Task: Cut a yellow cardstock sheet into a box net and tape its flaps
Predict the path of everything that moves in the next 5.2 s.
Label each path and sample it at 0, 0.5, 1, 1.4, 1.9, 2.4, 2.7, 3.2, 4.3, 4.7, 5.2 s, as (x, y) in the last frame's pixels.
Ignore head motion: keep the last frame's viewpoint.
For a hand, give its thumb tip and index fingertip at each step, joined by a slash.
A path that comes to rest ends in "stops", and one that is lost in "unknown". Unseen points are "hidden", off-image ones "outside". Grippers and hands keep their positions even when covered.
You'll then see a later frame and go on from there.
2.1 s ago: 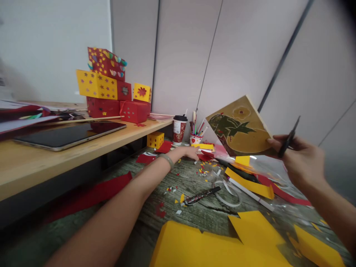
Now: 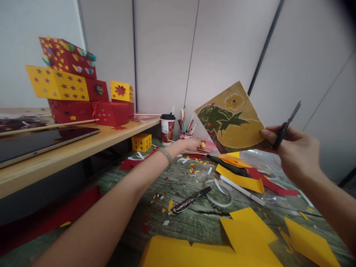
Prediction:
black-handled scissors: (285, 128) (286, 127) (274, 130) (230, 157) (232, 169) (310, 169) outside outside (312, 160) (259, 173) (268, 128)
notebook with illustrated tan cover: (231, 120) (231, 119) (225, 124) (204, 156) (196, 178) (196, 178) (196, 178) (196, 178) (190, 168) (191, 165) (191, 164)
yellow cardstock box net: (214, 254) (214, 254) (214, 254) (214, 254) (214, 254) outside outside outside outside stops
blue pencil: hidden hidden hidden (220, 139) (213, 173) (213, 173) (213, 173) (213, 173) (213, 173) (217, 177) (215, 172)
small red paper scrap: hidden hidden hidden hidden hidden (273, 186) (273, 186) (273, 186) (273, 186) (258, 172) (264, 130)
yellow square offcut: (310, 244) (310, 244) (310, 244) (310, 244) (310, 244) (310, 244) (310, 244) (305, 249) outside stops
left hand: (200, 153)/(200, 149) (198, 152)/(198, 149) (191, 154)/(191, 151) (173, 178)/(168, 182) (175, 245)/(176, 224) unknown
right hand: (260, 131)/(264, 129) (262, 131)/(265, 128) (257, 132)/(257, 131) (224, 157)/(223, 153) (230, 170)/(229, 168) (315, 179)/(283, 180) outside/(346, 206) outside/(347, 265) (298, 164)/(290, 158) (262, 176)/(258, 170) (262, 134)/(260, 129)

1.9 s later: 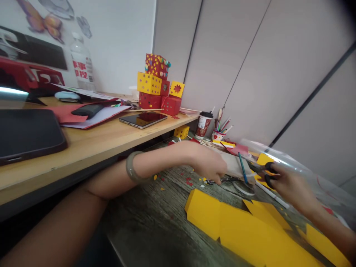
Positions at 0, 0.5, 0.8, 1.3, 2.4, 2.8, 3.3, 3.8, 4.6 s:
black-handled scissors: (263, 171) (343, 184) outside outside outside (289, 186) (315, 144) (309, 159) (278, 179)
notebook with illustrated tan cover: (234, 165) (234, 165) (234, 165) (234, 165) (224, 159) (224, 158) (224, 158) (223, 155) (240, 150)
yellow cardstock box net: (250, 231) (275, 259) outside (237, 262) (199, 231) stops
blue pencil: (243, 168) (243, 168) (243, 168) (243, 168) (243, 168) (245, 174) (245, 169) (246, 170) (247, 143)
black patterned marker: (222, 180) (222, 180) (222, 180) (222, 180) (222, 180) hidden hidden hidden (230, 158)
small red paper scrap: hidden (303, 195) (303, 195) (303, 195) (303, 195) (291, 182) (309, 144) (264, 164) hidden
yellow square offcut: (325, 246) (325, 246) (325, 246) (318, 246) (303, 259) stops
left hand: (222, 187)/(218, 183) outside/(256, 211) outside (224, 263)/(260, 244) (242, 190)/(253, 174) (232, 177)/(252, 174) (232, 175)/(252, 174) (238, 171)/(252, 170) (249, 152)/(249, 149)
right hand: (262, 170)/(260, 169) (341, 187)/(312, 185) outside outside (341, 185)/(335, 178) (294, 188)/(292, 182) (308, 148)/(307, 144) (300, 164)/(296, 158) (280, 178)/(280, 173)

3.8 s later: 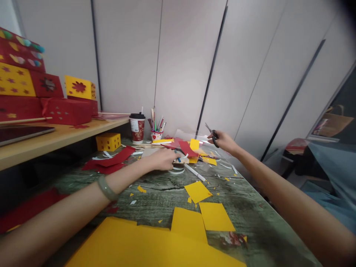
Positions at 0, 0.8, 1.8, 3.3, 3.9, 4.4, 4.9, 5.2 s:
black-handled scissors: (213, 135) (204, 156) (212, 158) (206, 194) stops
notebook with illustrated tan cover: (156, 154) (171, 143) (168, 143) (167, 140) stops
blue pencil: (177, 160) (173, 135) (172, 133) (169, 129) stops
black patterned marker: hidden (160, 154) (158, 152) (154, 147) stops
yellow cardstock strip: (192, 159) (192, 159) (192, 159) (192, 159) (192, 159) (192, 159) (192, 159) (176, 152)
left hand: (171, 164)/(182, 158) (176, 143)/(177, 140) (174, 140)/(175, 138) (172, 136)/(174, 134) stops
right hand: (207, 140)/(206, 137) (203, 155)/(203, 151) (206, 165)/(203, 162) unknown

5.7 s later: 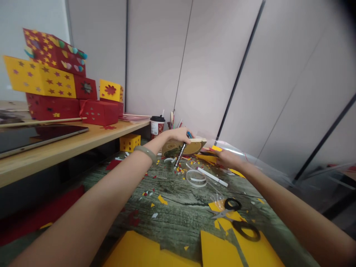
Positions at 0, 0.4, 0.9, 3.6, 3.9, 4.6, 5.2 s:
black-handled scissors: (234, 217) (234, 217) (234, 217) (234, 217) (234, 217) (233, 201) (251, 228)
notebook with illustrated tan cover: (185, 147) (183, 146) (180, 143) (191, 175) stops
yellow cardstock box net: (167, 257) (167, 257) (167, 257) outside outside outside outside
blue pencil: (189, 135) (187, 133) (183, 129) (223, 203) stops
black patterned marker: (180, 155) (178, 153) (177, 151) (173, 189) stops
yellow square offcut: (257, 249) (257, 249) (257, 249) (257, 249) (257, 249) (242, 214) (263, 239)
yellow cardstock strip: (207, 158) (213, 155) (212, 160) (228, 182) stops
black craft knife: (215, 157) (215, 149) hidden hidden hidden hidden hidden
left hand: (193, 142)/(193, 140) (191, 140)/(191, 138) (188, 137)/(189, 134) unknown

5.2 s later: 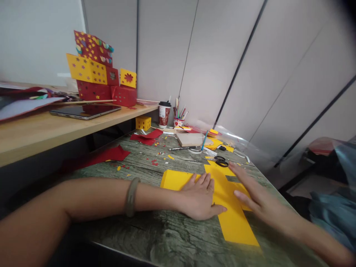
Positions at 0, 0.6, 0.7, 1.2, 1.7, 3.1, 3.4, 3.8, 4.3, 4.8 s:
thin white tape roll: (195, 150) (195, 150) (195, 150) (195, 150) (196, 150) (216, 146) (229, 152) (236, 153) (248, 157) (244, 172)
left hand: (231, 209)/(214, 181) (209, 228)/(202, 192) (206, 239)/(201, 198) outside/(204, 205) (194, 155)/(194, 152) (213, 132)/(219, 132) (224, 137)/(232, 135) (232, 138)/(233, 140) (237, 153)/(234, 154) (240, 170)/(240, 172)
right hand: (234, 191)/(229, 167) (237, 210)/(227, 184) (240, 212)/(229, 185) (249, 213)/(237, 186) (241, 199)/(232, 179) (230, 153)/(226, 156) (250, 153)/(244, 145) (251, 157)/(246, 163) (246, 157)/(238, 152) (251, 152)/(242, 162)

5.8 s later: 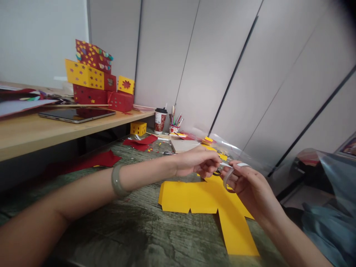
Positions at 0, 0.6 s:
thin white tape roll: (235, 177) (235, 187)
left hand: (222, 162)/(216, 167) (198, 196)/(192, 197)
right hand: (233, 165)/(230, 163) (216, 186)/(220, 185)

